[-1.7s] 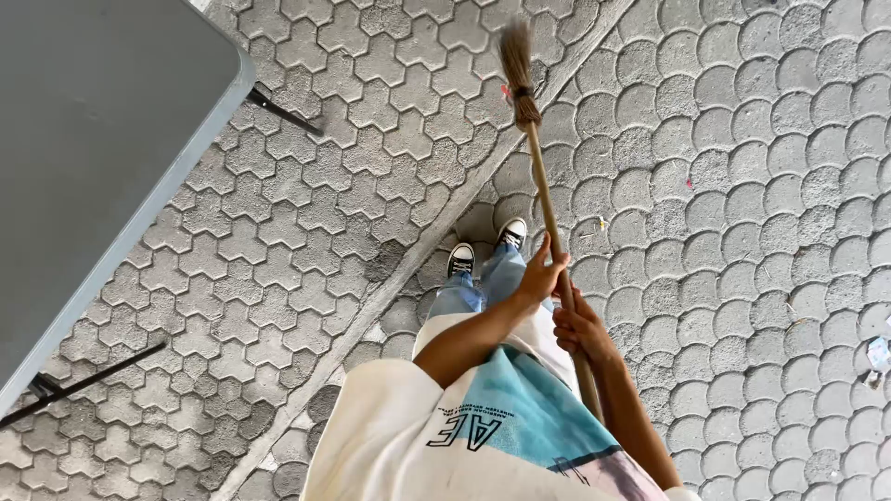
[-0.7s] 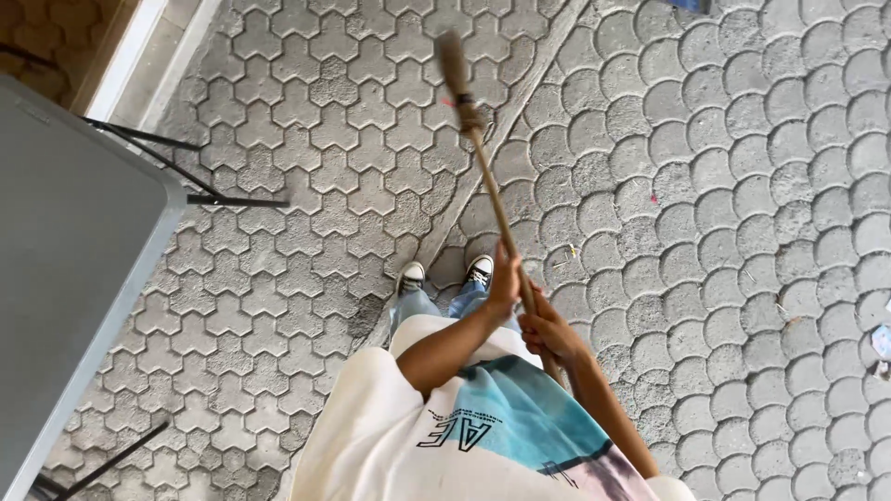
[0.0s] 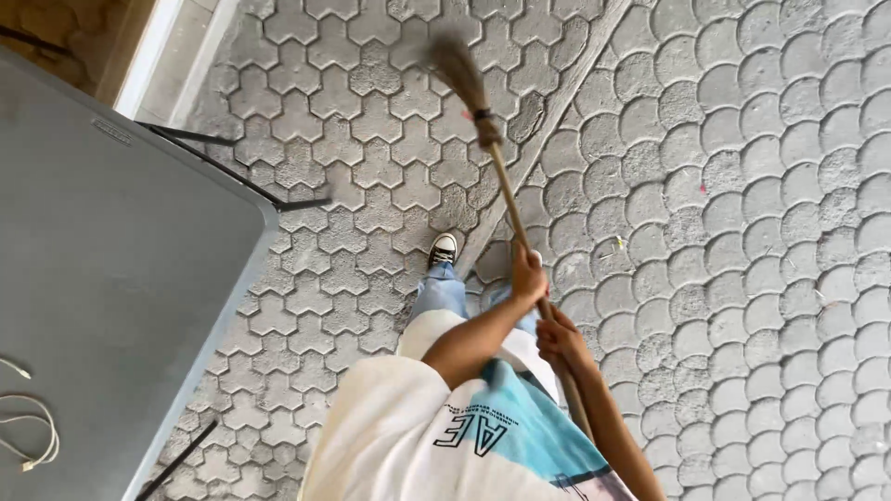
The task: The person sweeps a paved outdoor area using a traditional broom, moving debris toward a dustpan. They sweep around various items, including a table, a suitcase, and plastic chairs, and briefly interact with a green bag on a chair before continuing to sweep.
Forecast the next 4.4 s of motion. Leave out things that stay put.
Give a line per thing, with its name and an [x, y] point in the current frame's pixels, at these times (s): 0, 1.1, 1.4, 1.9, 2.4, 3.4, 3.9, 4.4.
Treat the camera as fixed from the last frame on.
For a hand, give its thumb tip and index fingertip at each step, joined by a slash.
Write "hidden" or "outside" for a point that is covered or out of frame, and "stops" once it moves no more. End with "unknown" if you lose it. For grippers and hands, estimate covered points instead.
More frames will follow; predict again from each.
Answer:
wooden-handled stick broom: [511, 206] [490, 176] [392, 166] [547, 132] [416, 85] [474, 86] [506, 86] [600, 176]
left hand: [538, 255]/[531, 241] [520, 222]/[503, 205] [417, 198]/[414, 189] [569, 190]/[562, 180] [422, 107]/[438, 116] [487, 139]/[489, 139] [514, 138]/[511, 142] [612, 218]/[604, 212]
right hand: [542, 321]/[543, 302] [506, 291]/[510, 261] [449, 252]/[452, 221] [566, 238]/[561, 224] [449, 172]/[448, 147] [471, 197]/[486, 177] [500, 203]/[506, 183] [592, 277]/[592, 256]

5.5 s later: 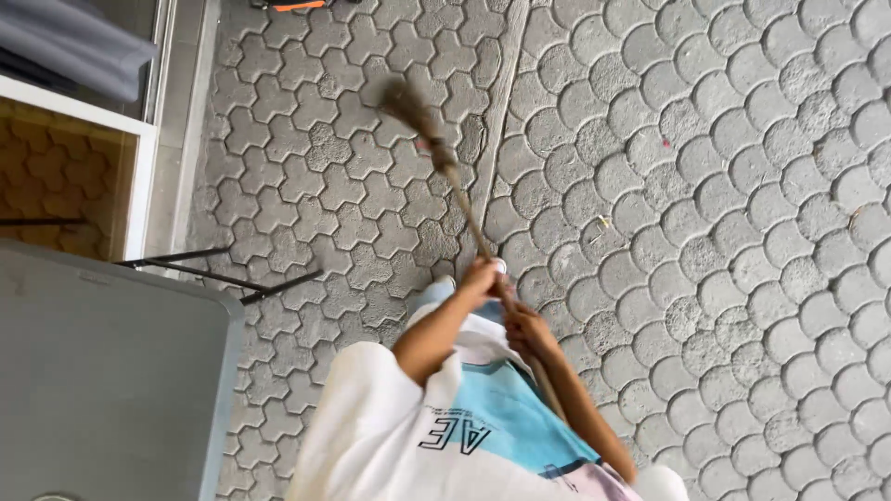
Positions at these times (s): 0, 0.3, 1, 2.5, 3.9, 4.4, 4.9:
wooden-handled stick broom: [473, 230] [473, 221] [426, 260] [517, 326] [532, 266] [592, 236] [510, 222]
left hand: [501, 263]/[497, 260] [505, 267]/[494, 257] [450, 296]/[449, 290] [536, 359]/[538, 353] [550, 311]/[538, 292] [609, 270]/[593, 256] [524, 248]/[510, 234]
right hand: [507, 314]/[507, 306] [494, 329]/[499, 316] [454, 369]/[458, 351] [556, 421]/[552, 397] [547, 369]/[557, 363] [600, 320]/[603, 316] [540, 298]/[540, 294]

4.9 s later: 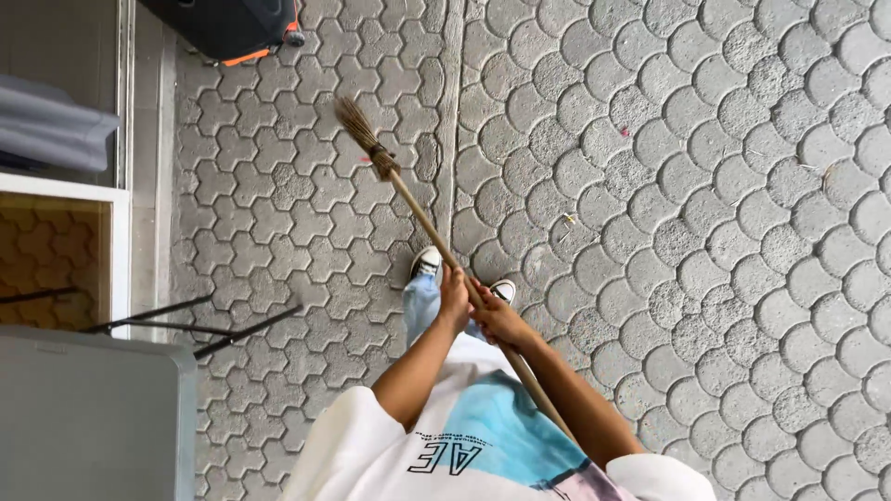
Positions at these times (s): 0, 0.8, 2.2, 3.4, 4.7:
wooden-handled stick broom: [437, 244] [429, 192] [381, 131] [477, 108] [392, 74]
left hand: [457, 266]/[445, 254] [447, 214]/[451, 208] [407, 166]/[397, 155] [493, 151]/[481, 139] [398, 104]/[410, 106]
right hand: [471, 316]/[473, 311] [447, 261]/[451, 260] [401, 211]/[411, 201] [469, 183]/[477, 173] [376, 142]/[388, 137]

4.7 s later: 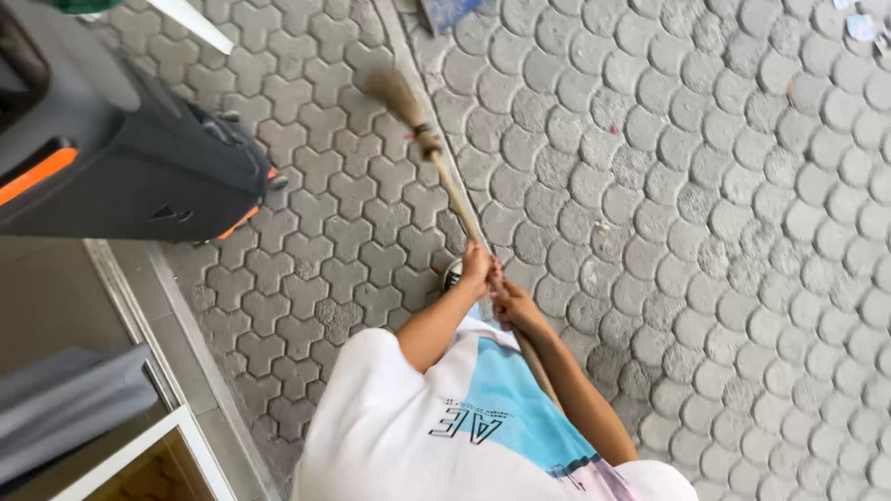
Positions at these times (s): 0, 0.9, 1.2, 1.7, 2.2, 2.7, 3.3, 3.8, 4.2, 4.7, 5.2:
wooden-handled stick broom: [469, 223] [463, 269] [506, 341] [415, 301] [393, 351] [389, 300] [355, 298] [324, 296] [361, 369] [383, 261] [410, 333]
left hand: [482, 244]/[497, 243] [453, 287]/[457, 301] [482, 358]/[474, 373] [382, 331]/[370, 336] [366, 374]/[352, 377] [356, 331]/[351, 326] [330, 332]/[326, 328] [296, 329]/[290, 329] [329, 387]/[345, 373] [358, 280]/[368, 276] [376, 350]/[381, 349]
right hand: [494, 294]/[495, 281] [439, 348]/[438, 348] [441, 394]/[440, 395] [341, 333]/[355, 333] [311, 369]/[335, 377] [291, 333]/[316, 338] [248, 340]/[285, 341] [226, 342]/[260, 340] [279, 389]/[304, 395] [299, 301]/[325, 301] [327, 347]/[357, 349]

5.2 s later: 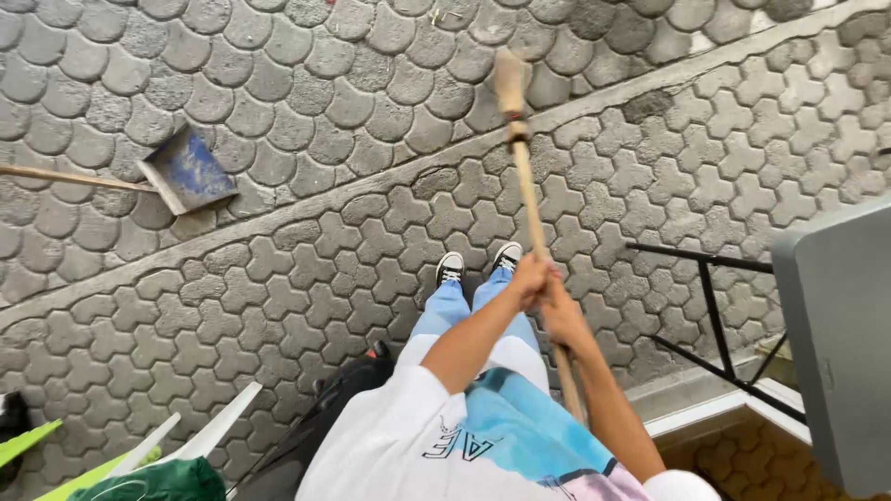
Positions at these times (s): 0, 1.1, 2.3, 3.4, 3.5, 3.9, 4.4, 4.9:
wooden-handled stick broom: [535, 223] [500, 182] [577, 119] [482, 165] [501, 149] [544, 135] [450, 132] [352, 147]
left hand: [549, 260]/[548, 255] [513, 203]/[512, 207] [590, 154]/[590, 151] [497, 184]/[507, 194] [518, 174]/[521, 178] [565, 172]/[562, 169] [478, 170]/[478, 168] [392, 168]/[397, 178]
right hand: [540, 304]/[545, 275] [544, 262]/[543, 234] [587, 192]/[599, 172] [523, 243]/[520, 212] [539, 232]/[538, 200] [557, 214]/[563, 191] [465, 218]/[473, 194] [394, 225]/[395, 196]

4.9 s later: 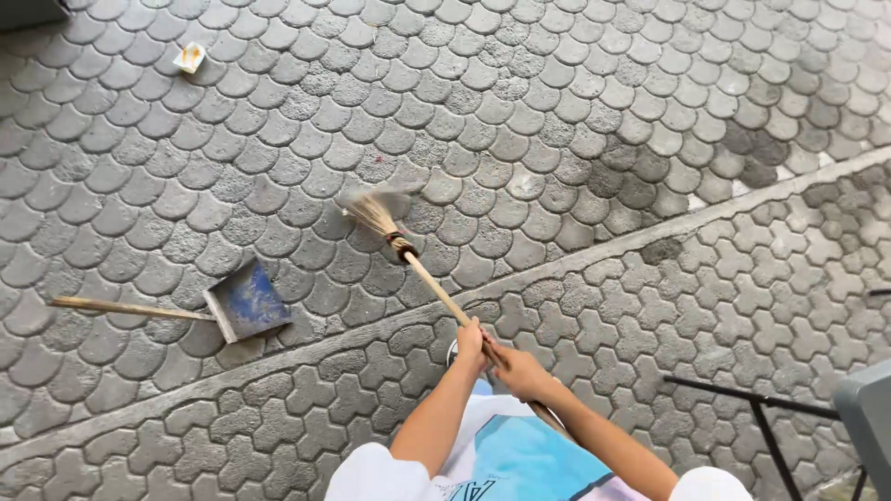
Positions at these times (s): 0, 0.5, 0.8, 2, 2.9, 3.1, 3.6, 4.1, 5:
wooden-handled stick broom: [445, 299] [553, 268] [467, 277] [514, 248] [510, 210] [563, 189] [470, 204] [526, 179] [562, 167]
left hand: [476, 316]/[481, 325] [563, 286]/[563, 289] [488, 293]/[493, 297] [520, 265]/[525, 268] [522, 231]/[533, 240] [573, 213]/[572, 220] [490, 228]/[495, 235] [543, 204]/[546, 210] [572, 190]/[571, 191]
right hand: [491, 375]/[487, 346] [568, 347]/[577, 324] [508, 351]/[507, 328] [555, 308]/[549, 280] [539, 280]/[540, 260] [582, 257]/[584, 243] [523, 270]/[515, 251] [549, 243]/[551, 225] [568, 209]/[575, 197]

